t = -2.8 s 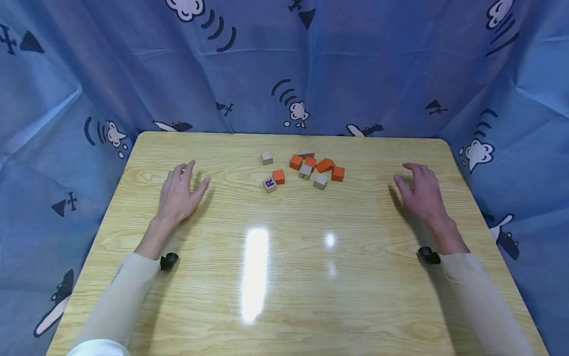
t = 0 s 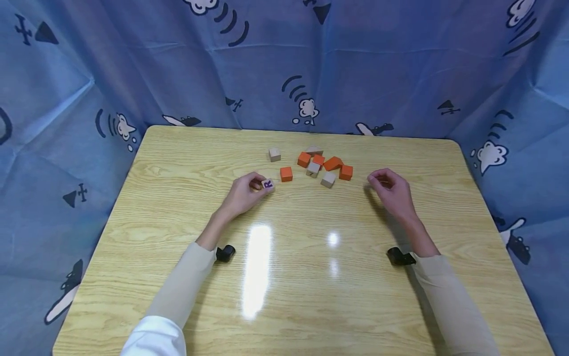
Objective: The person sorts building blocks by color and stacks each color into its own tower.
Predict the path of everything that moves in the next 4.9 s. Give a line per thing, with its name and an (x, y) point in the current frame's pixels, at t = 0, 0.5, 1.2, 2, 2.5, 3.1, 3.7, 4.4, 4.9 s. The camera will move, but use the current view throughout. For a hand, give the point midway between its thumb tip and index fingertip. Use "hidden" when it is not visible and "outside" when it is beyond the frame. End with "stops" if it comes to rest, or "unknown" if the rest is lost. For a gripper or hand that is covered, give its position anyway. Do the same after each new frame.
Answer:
wooden cube with purple letter R: (269, 185) (255, 193) (238, 201) (221, 209) stops
plain wooden cube: (329, 179) (329, 179) (329, 179) (329, 179) (328, 180) (322, 186) (306, 196) (283, 203) (264, 208)
left hand: (279, 186) (266, 193) (248, 201) (233, 208) stops
right hand: (378, 177) (371, 178) (358, 177) (342, 178) (339, 180) (333, 186) (316, 196) (293, 204) (273, 209)

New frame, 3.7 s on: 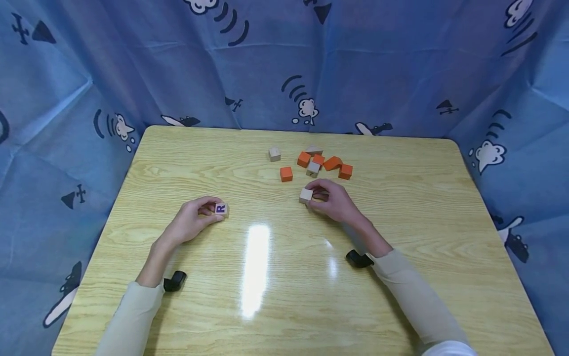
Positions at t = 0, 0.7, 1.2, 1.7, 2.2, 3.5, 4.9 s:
plain wooden cube: (306, 196) (283, 203) (264, 208) (245, 210) (234, 209) stops
right hand: (316, 196) (293, 204) (274, 209) (255, 209) (244, 209) (268, 163) (279, 158)

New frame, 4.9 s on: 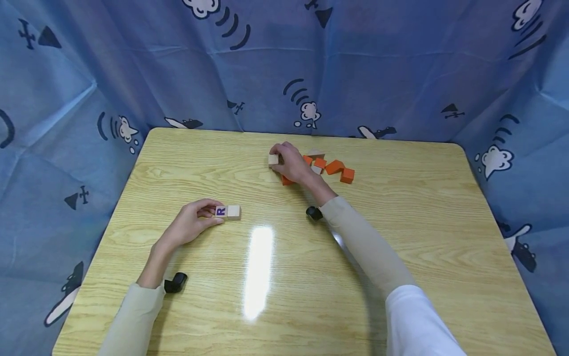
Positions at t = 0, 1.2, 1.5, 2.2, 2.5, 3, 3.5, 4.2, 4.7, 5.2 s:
plain wooden cube: (274, 160) (247, 191) (237, 197) (220, 208) stops
right hand: (281, 161) (255, 192) (245, 199) (228, 210) (226, 210) (226, 210) (233, 207) (280, 187) (309, 177) (322, 171)

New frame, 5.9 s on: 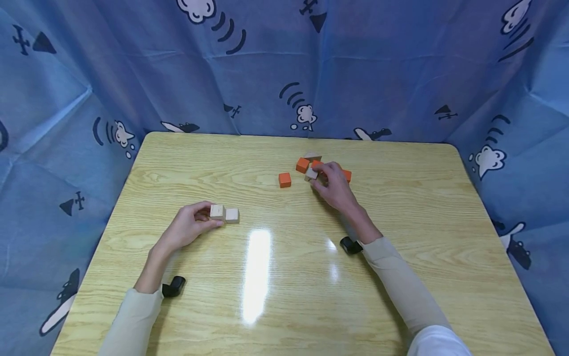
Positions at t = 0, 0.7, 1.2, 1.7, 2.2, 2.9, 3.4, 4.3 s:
plain wooden cube: (311, 174) (309, 176) (308, 176) (296, 177) (277, 183) (247, 195) (231, 207) (230, 209)
right hand: (321, 176) (317, 177) (317, 178) (305, 180) (287, 184) (257, 196) (242, 208) (241, 211)

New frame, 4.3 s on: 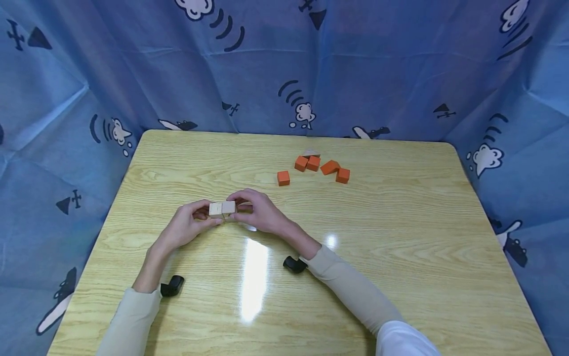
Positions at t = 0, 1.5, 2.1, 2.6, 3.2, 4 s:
right hand: (239, 210) (281, 176) (303, 160) (316, 153) stops

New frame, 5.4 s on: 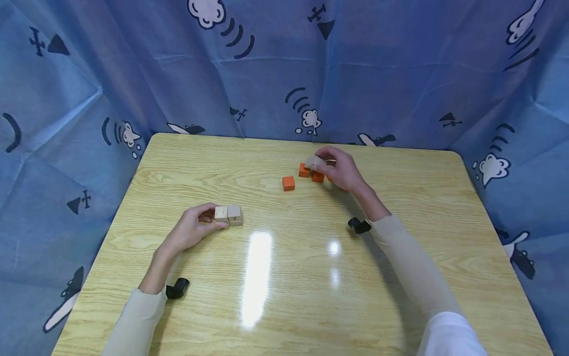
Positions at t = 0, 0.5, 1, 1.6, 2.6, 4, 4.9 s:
wooden triangular block: (315, 163) (303, 171) (285, 178) (258, 190) (228, 209) stops
left hand: (235, 218) (235, 219) (236, 219) (236, 219) (235, 219) (236, 209) (257, 206)
right hand: (324, 161) (314, 170) (298, 179) (270, 192) (238, 209) (249, 201) (294, 192)

